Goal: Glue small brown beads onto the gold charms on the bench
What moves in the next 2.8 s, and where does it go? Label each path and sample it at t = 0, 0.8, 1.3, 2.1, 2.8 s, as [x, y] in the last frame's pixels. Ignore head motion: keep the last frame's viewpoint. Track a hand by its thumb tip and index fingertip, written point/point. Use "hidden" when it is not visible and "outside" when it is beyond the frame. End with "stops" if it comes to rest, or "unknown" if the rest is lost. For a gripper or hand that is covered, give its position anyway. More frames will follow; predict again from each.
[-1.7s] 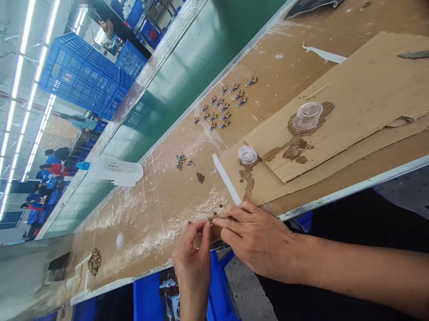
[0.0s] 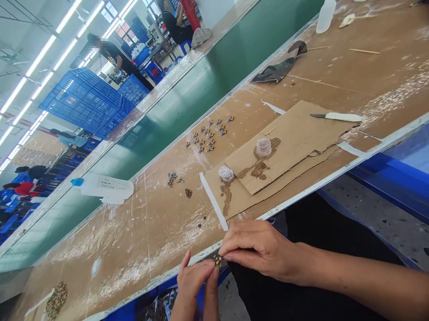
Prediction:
gold charm with blue stem: [218, 259] [226, 264] stops
left hand: [209, 267]/[212, 267] [197, 259]/[205, 263] [200, 262]/[207, 251] [200, 265]/[208, 252] [223, 275]/[231, 274]
right hand: [228, 259]/[220, 258] [235, 264]/[229, 269] [235, 262]/[231, 268] [236, 262]/[230, 265] [234, 262]/[231, 264]

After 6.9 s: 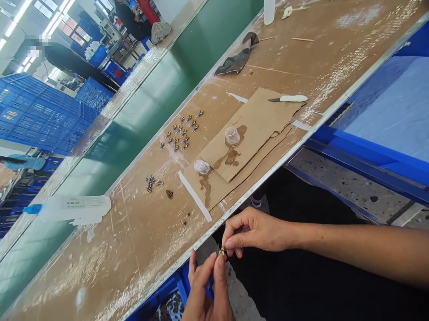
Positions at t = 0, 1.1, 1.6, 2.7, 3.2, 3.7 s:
gold charm with blue stem: [223, 253] [224, 263] [226, 264] [212, 261] [214, 263] [226, 260]
left hand: [220, 265]/[215, 259] [226, 269]/[228, 269] [229, 269]/[232, 274] [207, 267]/[210, 264] [213, 267]/[208, 262] [219, 271]/[222, 267]
right hand: [226, 249]/[227, 253] [227, 259]/[223, 259] [229, 262]/[225, 261] [224, 255]/[217, 258] [226, 254]/[220, 257] [234, 257]/[226, 257]

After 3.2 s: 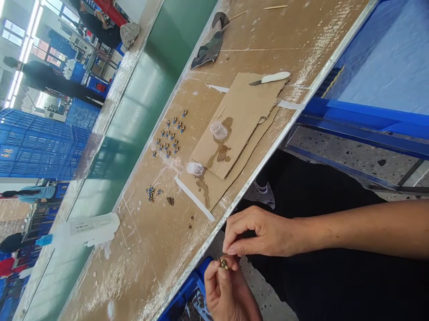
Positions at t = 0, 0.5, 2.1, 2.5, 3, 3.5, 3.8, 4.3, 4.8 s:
gold charm with blue stem: [223, 263] [234, 259] [190, 223] [157, 166] [161, 162] stops
gold charm with blue stem: hidden hidden hidden hidden hidden [148, 202] [149, 212] [140, 224] [160, 208]
left hand: [221, 269]/[216, 264] [228, 271]/[231, 267] [174, 224]/[172, 223] [150, 162]/[152, 165] [136, 190]/[138, 193] [150, 204]/[149, 206] [150, 211]/[151, 214] [138, 228]/[140, 226] [154, 216]/[150, 210]
right hand: [230, 256]/[225, 259] [239, 256]/[232, 256] [248, 212]/[239, 219] [281, 60]/[273, 67] [285, 58]/[279, 66] [284, 62]/[276, 67] [284, 62]/[276, 63] [283, 63]/[275, 66] [285, 54]/[274, 65]

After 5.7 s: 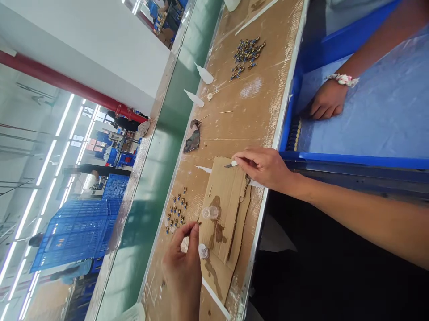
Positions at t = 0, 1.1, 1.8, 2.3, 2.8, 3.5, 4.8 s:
gold charm with blue stem: [199, 224] [205, 210] outside outside outside outside outside
left hand: [198, 227]/[196, 225] [206, 211]/[205, 212] outside outside outside outside outside
right hand: [238, 160]/[235, 164] [239, 158]/[235, 162] [242, 162]/[237, 166] [244, 209]/[233, 204] [245, 206]/[231, 203] [243, 206]/[231, 204] [241, 206]/[232, 206]

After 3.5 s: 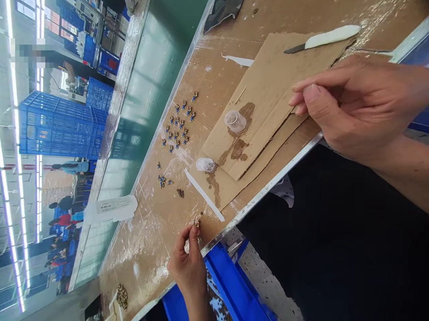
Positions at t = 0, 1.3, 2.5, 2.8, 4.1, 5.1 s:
gold charm with blue stem: [197, 224] [199, 222] [244, 256] [246, 258] [188, 137] hidden
left hand: [195, 229]/[193, 229] [196, 223]/[202, 223] [240, 262]/[246, 263] [241, 269]/[251, 272] [181, 135]/[183, 138] [161, 195]/[162, 197]
right hand: [311, 99]/[290, 91] [315, 92]/[290, 94] [254, 257]/[247, 255] [257, 259]/[249, 257] [249, 177]/[233, 176] [250, 177]/[235, 178]

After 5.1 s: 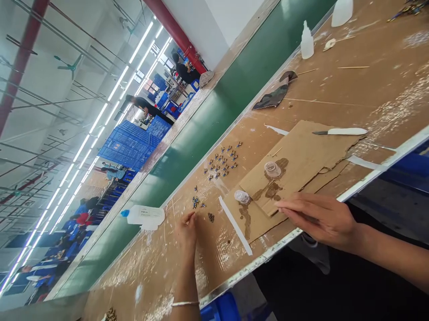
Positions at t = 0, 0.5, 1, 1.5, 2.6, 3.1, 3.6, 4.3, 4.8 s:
gold charm with blue stem: hidden [201, 204] [203, 219] [224, 220] [255, 166] [260, 164] [267, 160] [276, 155] [255, 172]
left hand: [195, 212]/[195, 215] [205, 201]/[204, 203] [207, 221]/[200, 218] [228, 225]/[216, 221] [261, 170]/[247, 168] [265, 166]/[250, 162] unknown
right hand: [286, 211]/[276, 206] [287, 209]/[276, 205] [285, 209]/[276, 204] [286, 209]/[277, 204] [291, 199]/[280, 201] [289, 199]/[281, 202] [289, 198]/[280, 202] [289, 197]/[284, 205] [295, 197]/[284, 199]

